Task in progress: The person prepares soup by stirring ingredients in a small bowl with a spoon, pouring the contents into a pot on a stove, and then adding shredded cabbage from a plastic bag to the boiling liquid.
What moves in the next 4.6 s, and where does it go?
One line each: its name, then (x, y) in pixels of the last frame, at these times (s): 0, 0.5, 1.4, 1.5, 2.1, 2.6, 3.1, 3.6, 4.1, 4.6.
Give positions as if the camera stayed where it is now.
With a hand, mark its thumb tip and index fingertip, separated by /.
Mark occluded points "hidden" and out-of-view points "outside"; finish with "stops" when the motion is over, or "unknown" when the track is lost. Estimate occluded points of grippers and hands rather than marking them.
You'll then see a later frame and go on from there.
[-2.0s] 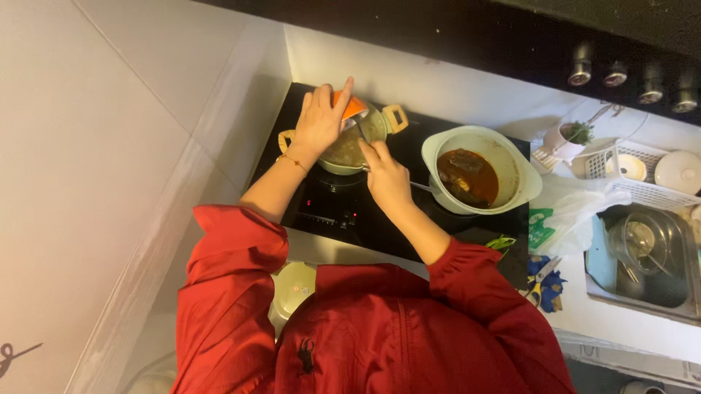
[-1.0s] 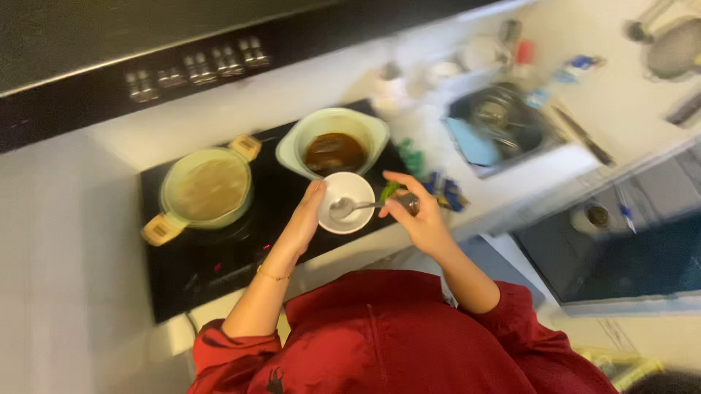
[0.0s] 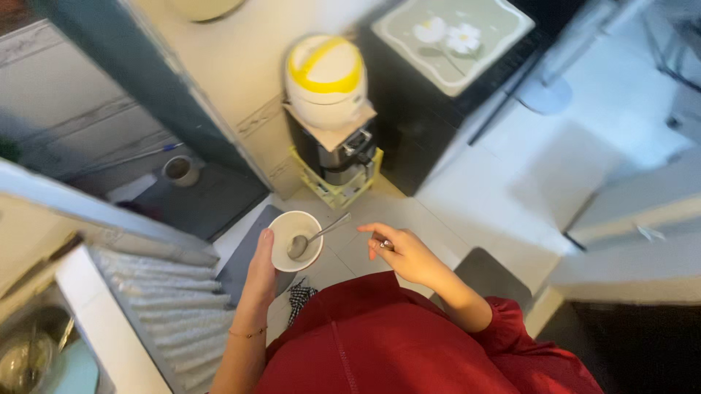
small bowl, orange outside and white inside: (295, 241) (330, 226) (369, 220) (371, 218) (370, 216) (357, 210) (351, 210) (342, 206) (340, 206) (342, 198)
metal spoon: (318, 234) (354, 225) (390, 222) (392, 219) (392, 212) (381, 204) (374, 204) (364, 199) (362, 199) (364, 187)
pair of metal chopsticks: (384, 244) (406, 272) (425, 280) (426, 278) (421, 270) (555, 205) (488, 265) (469, 268) (463, 262) (466, 254)
left hand: (273, 226)/(269, 225) (312, 210)/(312, 207) (353, 209)/(356, 211) (354, 208)/(357, 211) (353, 209)/(356, 209) (341, 207)/(343, 203) (333, 203)/(338, 206) (323, 201)/(327, 202) (321, 201)/(326, 205) (324, 194)/(330, 196)
right hand: (374, 247)/(359, 238) (396, 270)/(384, 260) (414, 276)/(402, 265) (414, 275)/(403, 265) (410, 266)/(396, 258) (613, 162)/(626, 145) (480, 218)/(467, 217) (445, 243)/(442, 247) (441, 231)/(437, 237) (441, 224)/(438, 230)

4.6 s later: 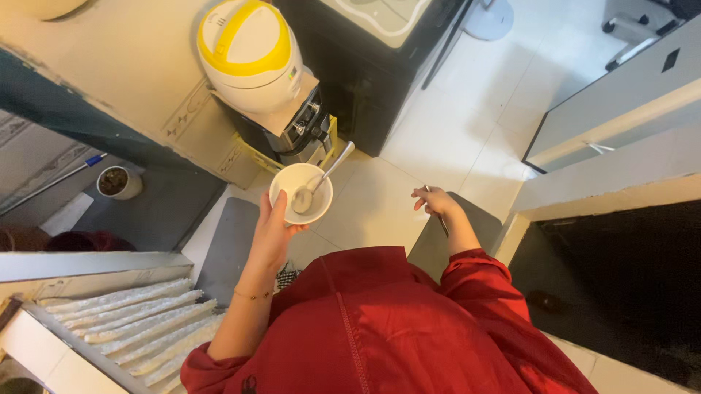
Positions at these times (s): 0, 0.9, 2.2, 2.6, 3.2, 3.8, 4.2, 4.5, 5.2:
small bowl, orange outside and white inside: (301, 194) (207, 237) outside outside outside outside outside outside outside
metal spoon: (323, 177) (215, 213) outside outside outside outside outside outside outside
pair of metal chopsticks: (439, 216) (303, 186) outside outside outside outside outside outside outside
left hand: (281, 196)/(288, 193) (180, 257)/(189, 249) outside outside outside outside outside outside outside
right hand: (410, 191)/(408, 196) (254, 200)/(255, 206) outside outside outside outside outside outside outside

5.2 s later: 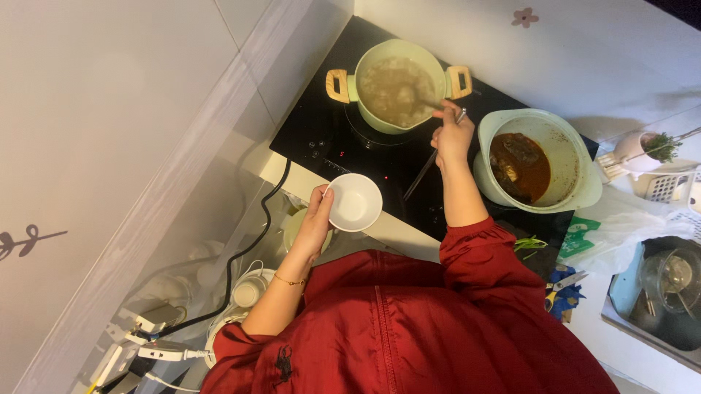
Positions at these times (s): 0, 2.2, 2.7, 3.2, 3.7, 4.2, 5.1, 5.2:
small bowl, orange outside and white inside: (354, 202) (422, 375) (414, 366) (425, 339) (465, 288) (522, 295) stops
metal spoon: (427, 103) hidden hidden (537, 380) (615, 369) (630, 347) (636, 320) (636, 320)
pair of metal chopsticks: (432, 160) hidden hidden (626, 373) outside outside (668, 348) (668, 349)
left hand: (329, 197)/(336, 196) (458, 347)/(463, 337) (449, 339)/(455, 331) (467, 315)/(471, 311) (530, 293)/(528, 296) (594, 323)/(579, 316) (606, 325)/(578, 311) (606, 314)/(589, 300)

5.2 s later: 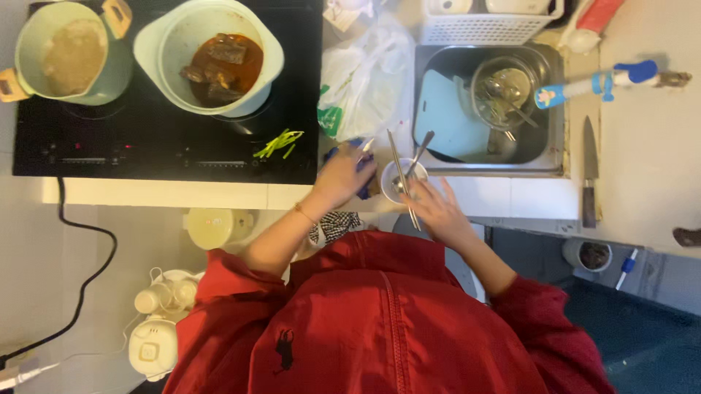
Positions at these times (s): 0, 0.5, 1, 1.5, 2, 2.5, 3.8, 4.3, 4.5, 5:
white plastic bag with green print: (365, 82) (364, 81) (379, 81) (387, 91) (390, 56) (296, 96) (117, 267) (0, 165) outside outside
handful of shredded cabbage: hidden (365, 67) (372, 64) (365, 85) (366, 44) (266, 68) (152, 240) (23, 126) (11, 94) outside
left hand: (379, 172)/(370, 165) (330, 43)/(338, 39) (342, 59)/(337, 77) (357, 74)/(356, 73) (348, 31)/(364, 21) (190, 127)/(214, 157) outside/(14, 342) outside outside outside
right hand: (419, 209)/(404, 199) (397, 70)/(393, 57) (434, 44)/(416, 32) (371, 92)/(373, 60) (366, 48)/(357, 1) (297, 96)/(258, 33) (196, 250)/(141, 233) (51, 151)/(22, 110) (42, 119)/(15, 83) outside

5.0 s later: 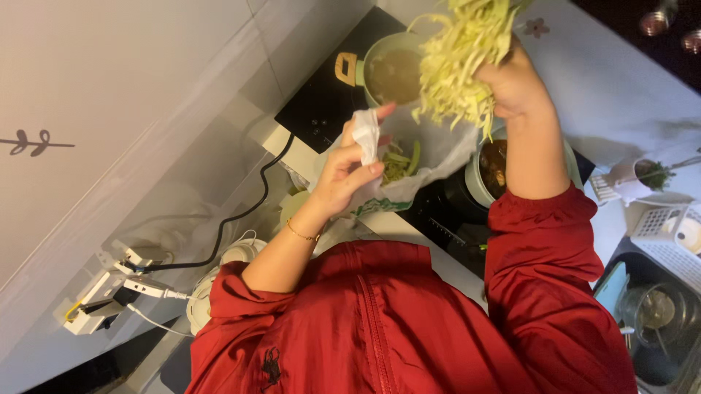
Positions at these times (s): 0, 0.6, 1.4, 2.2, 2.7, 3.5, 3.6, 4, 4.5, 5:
white plastic bag with green print: (403, 159) (348, 204) (310, 225) (406, 193) (396, 205) (410, 208) (411, 206) (409, 201) (417, 201) (415, 205)
handful of shredded cabbage: (466, 60) (403, 66) (404, 82) stops
handful of shredded cabbage with green bits: hidden hidden hidden (388, 199) (412, 185) (386, 215) (390, 209) (405, 194) (470, 142) (473, 37)
left hand: (385, 172)/(383, 188) (344, 265)/(343, 270) (310, 288)/(311, 292) (364, 266)/(356, 268) (410, 281)/(396, 280) (384, 259)/(372, 263) (381, 250)/(372, 254) (384, 223)/(374, 230) (387, 224)/(375, 235) (395, 239)/(380, 249)
right hand: (466, 77)/(464, 52) (403, 77)/(418, 40) (393, 59)/(399, 50) (392, 214)/(401, 194) (379, 221)/(387, 197) (382, 230)/(373, 201) (385, 228)/(375, 188) (402, 224)/(396, 182) (465, 145)/(472, 118) (471, 17)/(485, 9)

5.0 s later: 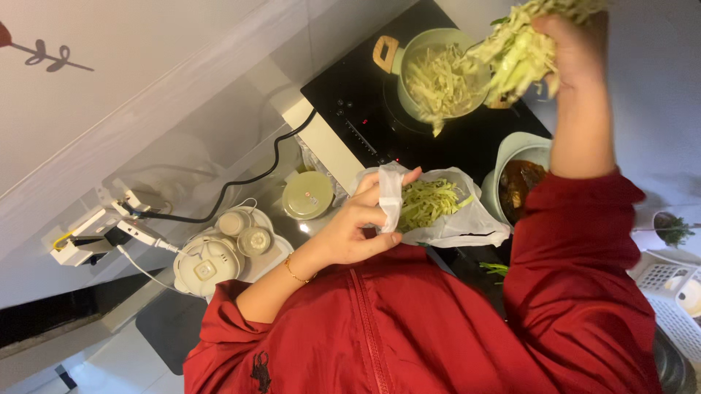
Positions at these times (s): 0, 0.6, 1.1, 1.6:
white plastic bag with green print: (429, 208) (419, 208) stops
handful of shredded cabbage with green bits: (526, 46) (440, 75) stops
left hand: (402, 239)/(384, 245) (394, 275)/(372, 278) (397, 284)/(379, 283) (397, 284)/(380, 283)
right hand: (530, 24)/(547, 17) (439, 81)/(455, 44) (439, 162)/(434, 159) (439, 173)/(431, 165)

